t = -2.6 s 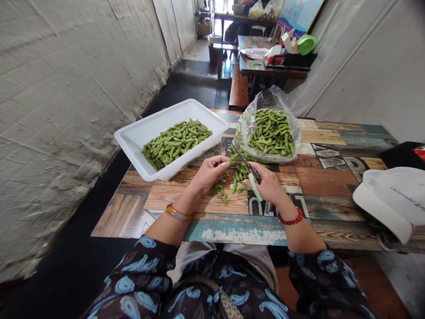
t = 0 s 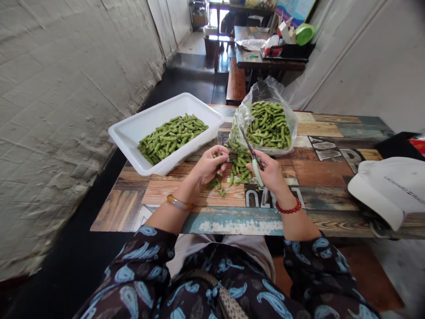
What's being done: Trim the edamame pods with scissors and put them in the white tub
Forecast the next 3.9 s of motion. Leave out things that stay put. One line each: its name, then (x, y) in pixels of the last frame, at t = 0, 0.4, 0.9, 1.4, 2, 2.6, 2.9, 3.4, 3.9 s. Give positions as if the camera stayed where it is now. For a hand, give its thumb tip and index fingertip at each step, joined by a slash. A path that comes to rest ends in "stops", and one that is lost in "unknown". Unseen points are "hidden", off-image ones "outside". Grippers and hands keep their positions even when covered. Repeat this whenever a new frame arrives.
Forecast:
scissors with pale green handle: (253, 155) (252, 156) (247, 161) (241, 166) stops
left hand: (233, 158)/(228, 156) (240, 167)/(243, 165) (229, 155)/(231, 159) (232, 160)/(233, 162) (232, 159)/(229, 165) (224, 153)/(220, 152) (228, 155)/(222, 155) stops
right hand: (247, 165)/(250, 151) (245, 166)/(248, 153) (242, 172)/(244, 156) (238, 179)/(239, 162) (239, 177)/(238, 164) (239, 176)/(240, 160) stops

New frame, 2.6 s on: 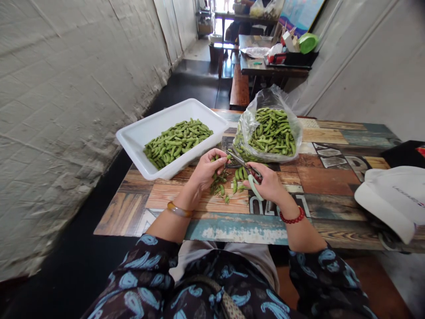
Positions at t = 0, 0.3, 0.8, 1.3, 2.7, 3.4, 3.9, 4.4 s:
scissors with pale green handle: (247, 168) (247, 168) (247, 168) (247, 169) (265, 159) (264, 158) (259, 161) (253, 167)
handful of green edamame pods: hidden hidden hidden (242, 175) (242, 175) (244, 175) (228, 163) (224, 159)
left hand: (230, 158)/(225, 158) (233, 161)/(227, 160) (233, 161)/(227, 160) (233, 162)/(227, 160) (208, 139)/(205, 133) (241, 176)/(240, 172) (233, 163)/(236, 160) (231, 165)/(225, 162)
right hand: (243, 182)/(245, 166) (243, 183)/(244, 166) (243, 182)/(244, 166) (243, 182)/(245, 166) (258, 168)/(260, 154) (257, 167)/(261, 153) (252, 172)/(255, 157) (248, 176)/(249, 162)

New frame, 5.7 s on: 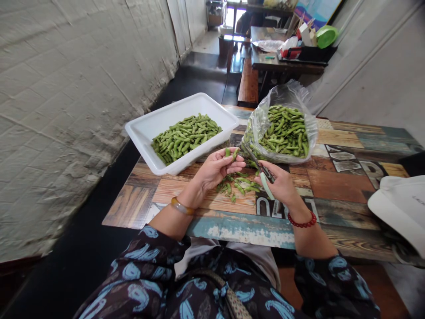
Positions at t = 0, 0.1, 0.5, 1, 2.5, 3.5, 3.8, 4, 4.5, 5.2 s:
handful of green edamame pods: (232, 154) (232, 154) (232, 154) (232, 160) (229, 161) (236, 165) (236, 165) (237, 167) (238, 168) (236, 160)
left hand: (236, 157)/(238, 151) (236, 157)/(238, 151) (238, 158)/(236, 153) (242, 161)/(240, 161) (235, 155)/(234, 155) (239, 161)/(237, 154) (240, 161)/(235, 158) (242, 163)/(237, 159) (244, 164)/(242, 169) (237, 158)/(233, 159)

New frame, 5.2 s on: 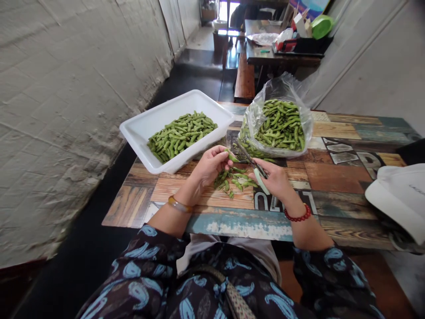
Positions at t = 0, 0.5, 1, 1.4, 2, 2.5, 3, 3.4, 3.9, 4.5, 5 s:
handful of green edamame pods: (230, 156) (231, 156) (230, 153) (228, 154) (226, 156) (226, 153) (227, 151) (225, 158) (226, 158) (232, 155) (232, 166)
left hand: (232, 155)/(228, 156) (232, 156)/(227, 155) (228, 154)/(224, 152) (241, 167)/(242, 168) (237, 156)/(233, 155) (233, 153)/(230, 150) (233, 153)/(229, 151) (240, 159)/(236, 158) (238, 158)/(232, 160) (236, 163)/(230, 162) (243, 169)/(242, 171)
right hand: (250, 174)/(250, 160) (248, 177)/(248, 161) (249, 176)/(249, 161) (254, 168)/(256, 155) (252, 170)/(253, 156) (251, 173)/(252, 158) (250, 176)/(250, 160) (246, 180)/(246, 164) (246, 180)/(245, 165) (247, 181)/(243, 168) (253, 171)/(254, 157)

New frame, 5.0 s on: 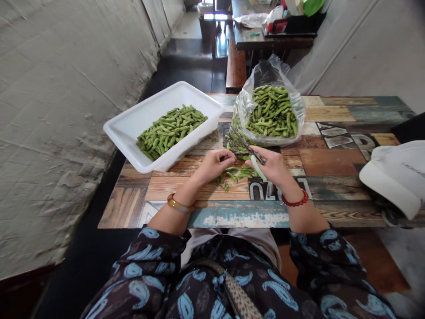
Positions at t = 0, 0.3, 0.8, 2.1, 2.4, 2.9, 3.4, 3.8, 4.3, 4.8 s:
scissors with pale green handle: (252, 153) (252, 152) (247, 155) (244, 158) (243, 158) (243, 160) (245, 154) (242, 157) (243, 158) (252, 151)
handful of green edamame pods: (224, 159) (223, 155) (223, 149) (217, 156) (216, 156) (215, 157) (216, 154) (216, 158) (220, 159) (221, 159)
left hand: (235, 161)/(234, 163) (234, 167)/(234, 168) (227, 152)/(223, 154) (230, 157)/(234, 157) (229, 157)/(234, 159) (229, 159)/(229, 163) (220, 146)/(217, 146) (227, 150)/(224, 152) (228, 152)/(227, 153) (234, 169)/(236, 173)
right hand: (245, 162)/(246, 148) (246, 161)/(246, 147) (244, 167)/(243, 150) (244, 172)/(240, 154) (243, 173)/(240, 155) (243, 172)/(240, 158) (243, 169)/(242, 151) (240, 171)/(239, 153) (241, 169)/(240, 153) (247, 159)/(248, 146)

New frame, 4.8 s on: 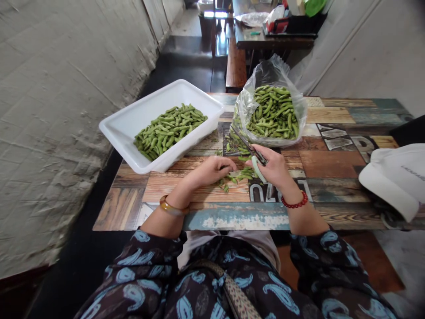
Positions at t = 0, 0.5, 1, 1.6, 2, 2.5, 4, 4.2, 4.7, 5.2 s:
scissors with pale green handle: (253, 152) (253, 152) (244, 156) (241, 160) (246, 156) (243, 159) (254, 152) (255, 149) (257, 149) (259, 148)
handful of green edamame pods: (222, 160) (223, 161) (211, 151) (214, 154) (214, 151) (212, 152) (154, 115) hidden hidden hidden
left hand: (235, 171)/(236, 175) (234, 167)/(230, 167) (225, 149)/(222, 150) (229, 153)/(225, 158) (224, 149)/(218, 151) (227, 151)/(225, 152) (170, 119)/(167, 111) (191, 139)/(191, 139) (216, 172)/(215, 176) (216, 164)/(216, 163)
right hand: (248, 161)/(249, 147) (248, 160)/(249, 146) (242, 170)/(240, 152) (239, 173)/(238, 157) (242, 168)/(242, 152) (239, 173)/(239, 154) (249, 161)/(250, 146) (250, 160)/(251, 145) (252, 159)/(253, 144) (253, 158)/(255, 143)

